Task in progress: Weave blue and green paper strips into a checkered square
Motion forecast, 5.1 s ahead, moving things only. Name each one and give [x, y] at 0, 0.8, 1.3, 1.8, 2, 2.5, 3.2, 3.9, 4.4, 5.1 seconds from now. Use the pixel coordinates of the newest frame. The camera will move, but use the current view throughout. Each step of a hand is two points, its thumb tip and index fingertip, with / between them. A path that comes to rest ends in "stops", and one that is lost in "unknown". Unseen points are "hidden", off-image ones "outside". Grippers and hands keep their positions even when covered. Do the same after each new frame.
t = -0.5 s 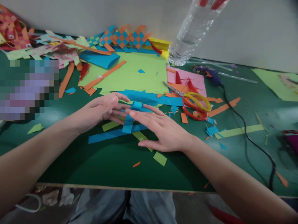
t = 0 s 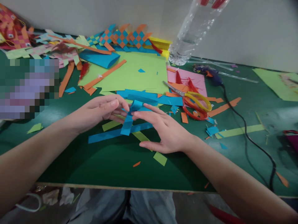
blue paper strip: [131, 116] [121, 111] [126, 111] [130, 119] [132, 118] [135, 108] stops
left hand: [122, 102]/[128, 112] [126, 107]/[130, 102] [126, 113]/[129, 95] [128, 119]/[141, 107] [130, 119]/[141, 105] [127, 107]/[126, 106] [128, 109]/[125, 108] [128, 109]/[125, 108] [128, 108]/[124, 109] [125, 105]/[123, 107]
right hand: [138, 147]/[130, 115] [153, 114]/[146, 103] [147, 117]/[142, 102] [138, 129]/[138, 118] [142, 121]/[139, 117] [149, 110]/[147, 107] [149, 109]/[147, 109] [149, 110]/[148, 109] [149, 110]/[149, 110] [150, 108]/[150, 106]

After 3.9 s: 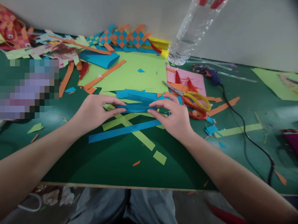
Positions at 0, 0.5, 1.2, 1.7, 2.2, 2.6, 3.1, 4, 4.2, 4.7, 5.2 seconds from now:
blue paper strip: [136, 107] [137, 107] [137, 106] [137, 106] [137, 107] [137, 107] [137, 100] [139, 92] stops
green paper strip: [121, 120] [121, 120] [121, 120] [121, 120] [121, 120] [121, 120] [121, 120] [121, 120] [133, 114] stops
left hand: [128, 108]/[125, 108] [128, 107]/[124, 109] [125, 104]/[123, 106] [125, 105]/[123, 107] [123, 104]/[121, 106] [123, 104]/[123, 106] [121, 101]/[121, 94] [131, 122]/[129, 118] [130, 121]/[128, 120] [130, 122]/[129, 120] [131, 122]/[131, 114]
right hand: [148, 109]/[148, 109] [149, 109]/[148, 109] [149, 108]/[150, 105] [150, 107]/[151, 106] [151, 106]/[151, 106] [151, 106]/[152, 107] [153, 104]/[155, 106] [147, 112]/[146, 117] [145, 114]/[143, 113] [149, 110]/[148, 114] [149, 112]/[147, 116]

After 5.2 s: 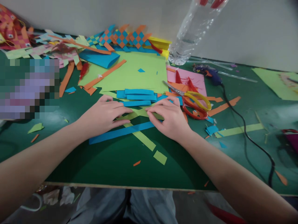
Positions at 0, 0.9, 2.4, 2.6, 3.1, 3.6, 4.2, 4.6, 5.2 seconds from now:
left hand: [132, 122]/[131, 113] [133, 120]/[125, 119] [129, 116]/[128, 109] [130, 115]/[129, 108] [127, 113]/[129, 112] [132, 120]/[129, 116] [128, 113]/[126, 116] [128, 113]/[125, 115] [129, 111]/[124, 113]
right hand: [149, 111]/[147, 116] [145, 117]/[142, 117] [144, 119]/[150, 126] [145, 117]/[142, 116] [148, 113]/[145, 115] [151, 111]/[142, 114] [150, 114]/[141, 113] [147, 114]/[145, 112] [147, 114]/[145, 113]

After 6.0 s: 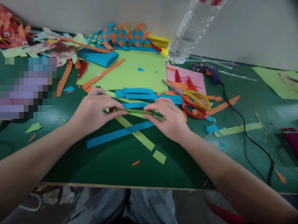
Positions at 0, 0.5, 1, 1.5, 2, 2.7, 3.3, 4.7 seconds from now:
green paper strip: [136, 111] [136, 111] [136, 109] [136, 105] [137, 103] [145, 98] [142, 98] [142, 98]
green paper strip: [141, 116] [141, 116] [141, 116] [141, 116] [141, 116] [141, 116] [140, 114] [134, 112]
left hand: [127, 111]/[122, 113] [127, 110]/[120, 113] [128, 108]/[120, 113] [124, 104]/[117, 109] [122, 103]/[120, 107] [120, 103]/[125, 94] [129, 113]/[130, 113] [129, 109]/[127, 113]
right hand: [146, 113]/[143, 113] [145, 113]/[143, 114] [147, 111]/[148, 111] [149, 106]/[149, 106] [152, 104]/[153, 105] [160, 99]/[161, 98] [150, 110]/[155, 115] [145, 116]/[139, 114]

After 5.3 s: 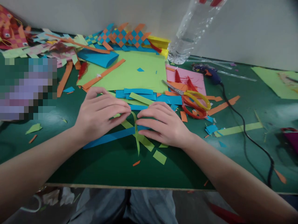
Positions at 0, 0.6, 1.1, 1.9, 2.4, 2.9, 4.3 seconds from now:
green paper strip: [136, 124] [139, 125] [139, 109] [137, 103] [140, 104] [139, 110] [139, 105]
left hand: [131, 110]/[129, 115] [135, 123]/[138, 125] [122, 101]/[129, 105] [127, 107]/[126, 100] [124, 104]/[127, 104] [129, 113]/[126, 114] [126, 106]/[130, 109]
right hand: [139, 132]/[137, 126] [142, 128]/[142, 128] [153, 108]/[151, 107] [154, 106]/[155, 96] [153, 106]/[158, 96] [150, 110]/[152, 105] [149, 107]/[153, 107]

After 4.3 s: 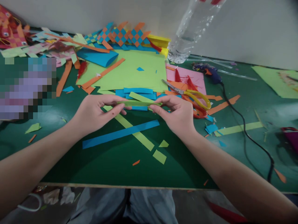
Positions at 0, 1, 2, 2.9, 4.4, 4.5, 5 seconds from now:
short folded blue paper strip: [138, 108] [138, 108] [138, 108] [138, 108] [133, 119] stops
green paper strip: [138, 104] [138, 104] [138, 101] [141, 98] [139, 96] stops
left hand: [125, 106]/[129, 108] [124, 103]/[126, 106] [122, 100]/[124, 103] [129, 116]/[129, 112] [128, 113]/[131, 114] [128, 112]/[131, 113] [129, 113]/[128, 113]
right hand: [148, 106]/[153, 106] [148, 107]/[154, 108] [152, 102]/[155, 103] [156, 100]/[157, 99] [159, 102]/[158, 97] [157, 104]/[156, 102] [144, 113]/[154, 123]

